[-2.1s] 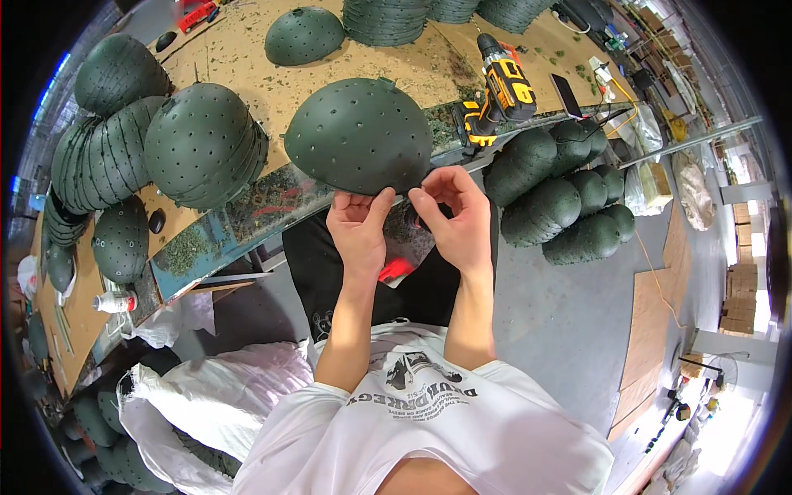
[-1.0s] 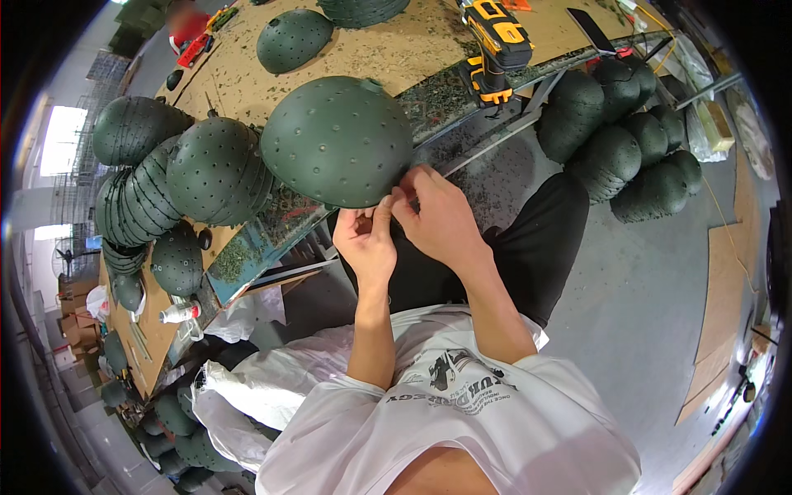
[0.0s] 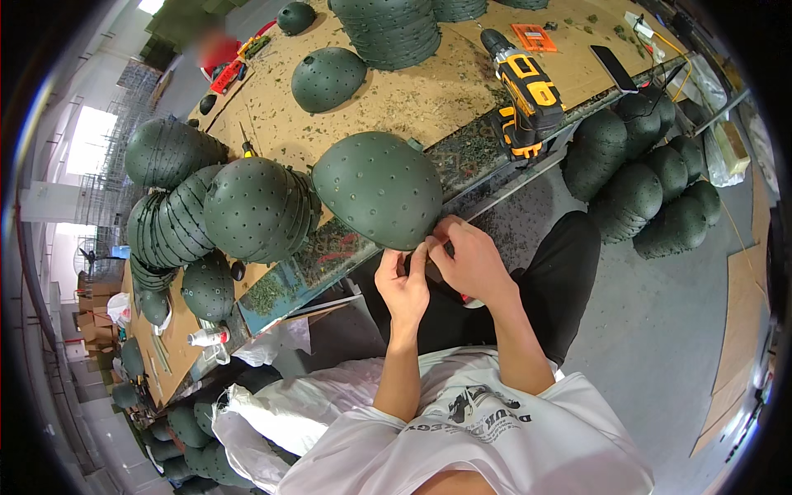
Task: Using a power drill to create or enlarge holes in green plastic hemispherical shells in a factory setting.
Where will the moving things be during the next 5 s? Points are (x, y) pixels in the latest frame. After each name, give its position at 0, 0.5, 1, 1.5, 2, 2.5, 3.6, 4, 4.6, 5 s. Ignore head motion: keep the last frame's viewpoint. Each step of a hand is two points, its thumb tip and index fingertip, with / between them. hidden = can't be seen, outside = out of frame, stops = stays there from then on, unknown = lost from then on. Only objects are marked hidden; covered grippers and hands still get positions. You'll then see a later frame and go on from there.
green perforated plastic dome shell: (379, 188) (388, 184) (392, 184) (406, 175) (402, 174) (397, 177) (398, 179) (390, 186) (365, 197) (371, 195)
left hand: (423, 245)/(417, 236) (427, 249)/(424, 233) (433, 249)/(433, 235) (432, 247)/(432, 240) (431, 244)/(431, 240) (424, 245)/(426, 241) (430, 247)/(432, 232) (426, 249)/(425, 234) (410, 242)/(391, 229) (416, 242)/(396, 229)
right hand: (435, 241)/(441, 237) (441, 240)/(447, 237) (446, 237)/(454, 240) (446, 235)/(455, 243) (444, 237)/(448, 240) (441, 245)/(449, 242) (444, 237)/(449, 240) (440, 237)/(443, 239) (422, 242)/(423, 225) (424, 238)/(431, 230)

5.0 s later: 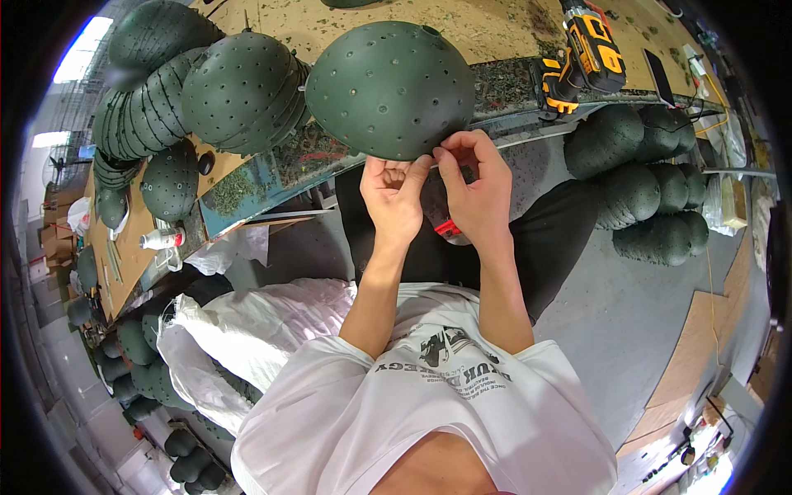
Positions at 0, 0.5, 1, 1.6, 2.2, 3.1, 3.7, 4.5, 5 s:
green perforated plastic dome shell: (390, 90) (400, 95) (409, 102) (407, 109) (406, 111) (431, 112) (423, 91) (428, 87) (433, 88)
left hand: (426, 155)/(407, 135) (418, 157)/(400, 131) (413, 153)/(402, 133) (407, 153)/(390, 137) (404, 161)/(384, 155) (427, 165)/(435, 92) (439, 142)/(446, 93) (443, 139)/(462, 85) (442, 137)/(464, 84)
right hand: (439, 153)/(448, 146) (449, 141)/(455, 138) (469, 139)/(473, 147) (451, 150)/(446, 172) (447, 148)/(439, 142) (460, 147)/(443, 141) (466, 126)/(447, 130) (571, 91)/(596, 84) (544, 52)/(547, 54)

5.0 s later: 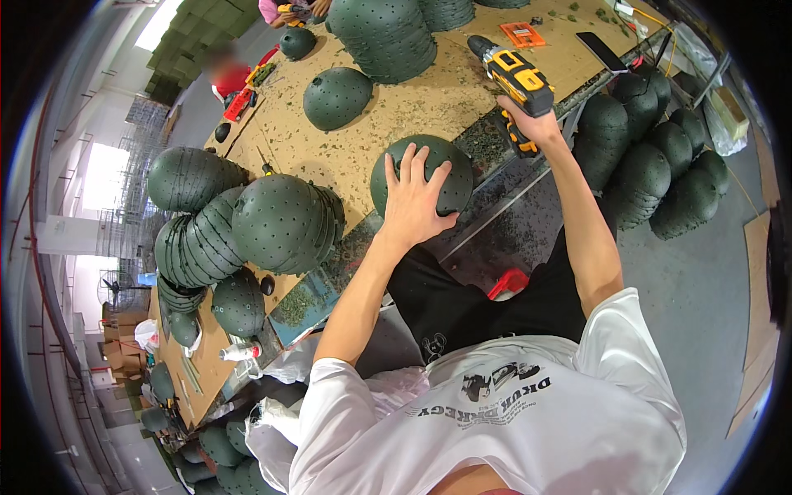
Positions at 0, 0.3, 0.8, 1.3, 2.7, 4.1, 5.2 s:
yellow and black cordless drill: (517, 89) (572, 182) (530, 284) (519, 286) (518, 289) (510, 285) (541, 82)
right hand: (491, 102)/(496, 101) (545, 188)/(544, 196) (515, 291)/(515, 288) (506, 298)/(510, 274) (508, 299)/(507, 278) (504, 297)/(506, 274) (524, 94)/(527, 98)

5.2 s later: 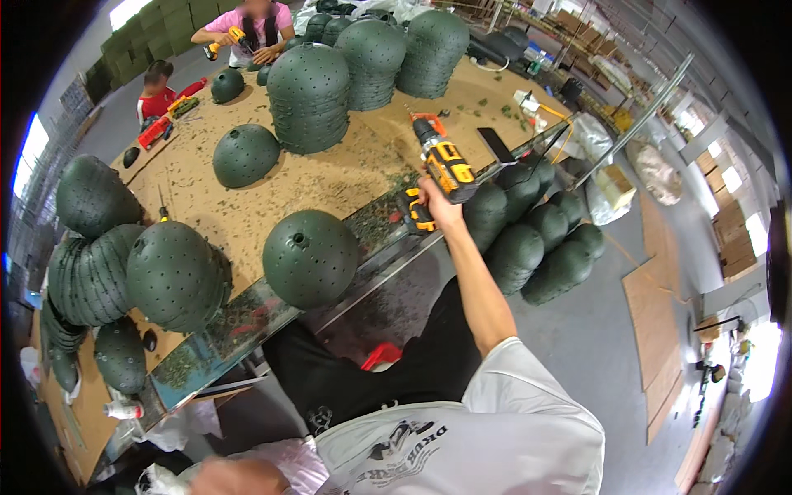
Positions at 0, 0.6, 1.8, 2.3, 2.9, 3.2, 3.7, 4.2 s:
left hand: (207, 476)/(220, 476) outside outside outside/(237, 445) outside/(263, 490) outside (317, 471)/outside outside/(269, 486)
right hand: (420, 180)/(422, 184) (411, 174)/(413, 181) (408, 179)/(414, 166) stops

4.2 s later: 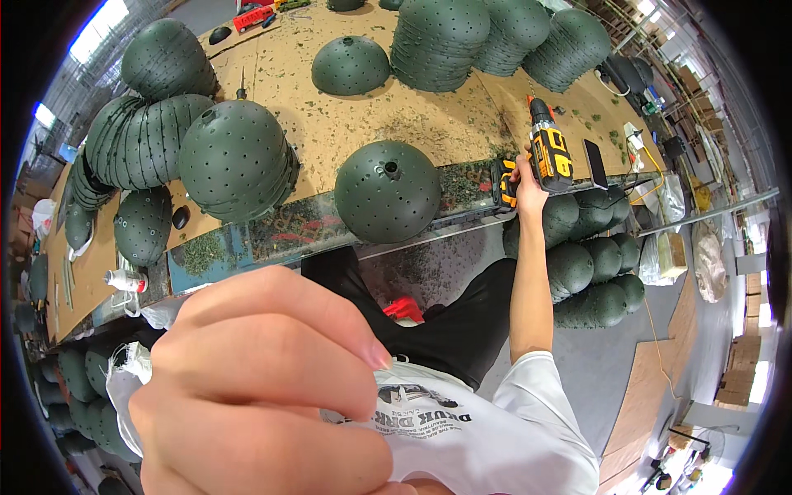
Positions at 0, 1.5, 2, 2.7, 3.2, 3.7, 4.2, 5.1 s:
green perforated plastic dome shell: (387, 192) (387, 192) (387, 192) (378, 179) (375, 172) (375, 171) (383, 185) (391, 186)
left hand: outside/(389, 487) (562, 298)/(526, 303) (361, 268)/(369, 262) (362, 223)/(373, 222) (354, 209)/(368, 203) (351, 209)/(365, 199) (339, 227)/(354, 213) (337, 228)/(354, 209)
right hand: (519, 158)/(523, 147) (520, 158)/(524, 149) (518, 158)/(523, 148) (518, 152)/(519, 147) (519, 156)/(524, 145) (536, 194)/(552, 185) (466, 220)/(444, 220) (444, 232)/(441, 222)

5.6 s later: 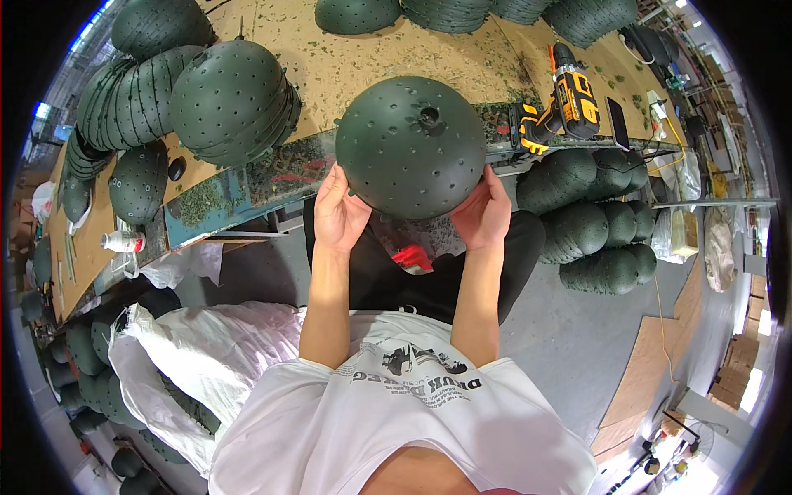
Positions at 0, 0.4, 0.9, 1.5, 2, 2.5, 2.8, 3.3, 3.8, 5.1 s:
green perforated plastic dome shell: (411, 147) (424, 153) (442, 159) (446, 159) (449, 161) (443, 160) (424, 152) (395, 136) stops
left hand: (333, 166)/(355, 146) (348, 164)/(373, 151) (358, 175)/(392, 167) (378, 174)/(396, 163) (373, 173)/(390, 162) (373, 173)/(388, 161) (352, 167)/(367, 156) (334, 139)/(347, 134) (354, 158)/(328, 137) (416, 141)/(387, 88)
right hand: (489, 167)/(469, 151) (492, 174)/(475, 156) (511, 184)/(495, 158) (511, 184)/(495, 162) (503, 183)/(490, 159) (495, 180)/(482, 157) (494, 175)/(475, 155) (458, 170)/(459, 164) (441, 163)/(454, 160) (550, 137)/(572, 129)

